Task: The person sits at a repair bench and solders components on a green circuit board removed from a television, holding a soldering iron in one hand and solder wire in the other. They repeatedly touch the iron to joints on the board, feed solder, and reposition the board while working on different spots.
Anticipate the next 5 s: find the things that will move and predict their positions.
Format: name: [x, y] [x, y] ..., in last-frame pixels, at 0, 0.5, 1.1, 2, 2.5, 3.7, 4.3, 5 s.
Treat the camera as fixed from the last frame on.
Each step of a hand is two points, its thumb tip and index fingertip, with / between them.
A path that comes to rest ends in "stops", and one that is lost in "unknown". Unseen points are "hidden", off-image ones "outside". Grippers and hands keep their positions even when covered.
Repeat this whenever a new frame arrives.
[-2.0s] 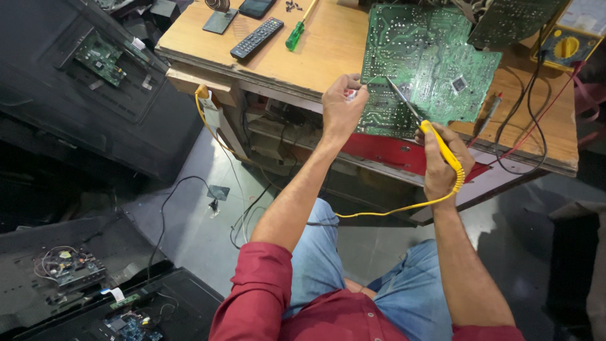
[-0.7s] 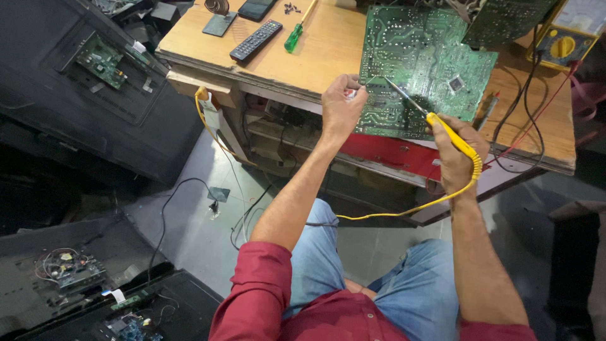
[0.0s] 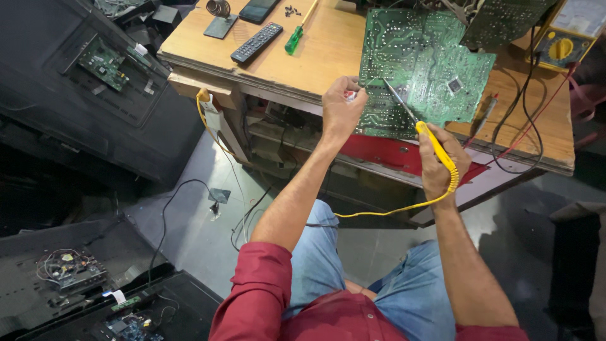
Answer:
small solder wire spool: [350, 96] [349, 96] [349, 97] [349, 98] [348, 97] [349, 98] [348, 99] [341, 104]

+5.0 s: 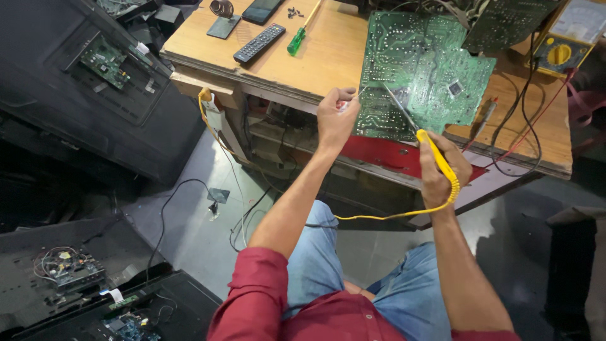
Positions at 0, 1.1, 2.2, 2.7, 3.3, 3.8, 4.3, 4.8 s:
yellow soldering iron: [424, 138] [438, 182] [423, 199] [420, 202] [433, 162] [453, 174] [449, 199] [481, 218]
small solder wire spool: [342, 105] [325, 143] [323, 172] [314, 183] [337, 132] [328, 144] [306, 181] [285, 178]
left hand: [357, 98]/[352, 101] [339, 133]/[338, 134] [338, 165]/[335, 166] [328, 175]/[325, 174] [354, 125]/[349, 125] [345, 136]/[342, 132] [318, 175]/[317, 177] [296, 170]/[295, 169]
right hand: [426, 143]/[429, 134] [442, 188]/[444, 179] [427, 204]/[427, 195] [426, 208]/[425, 199] [438, 167]/[439, 159] [460, 179]/[462, 172] [457, 206]/[456, 198] [494, 234]/[493, 220]

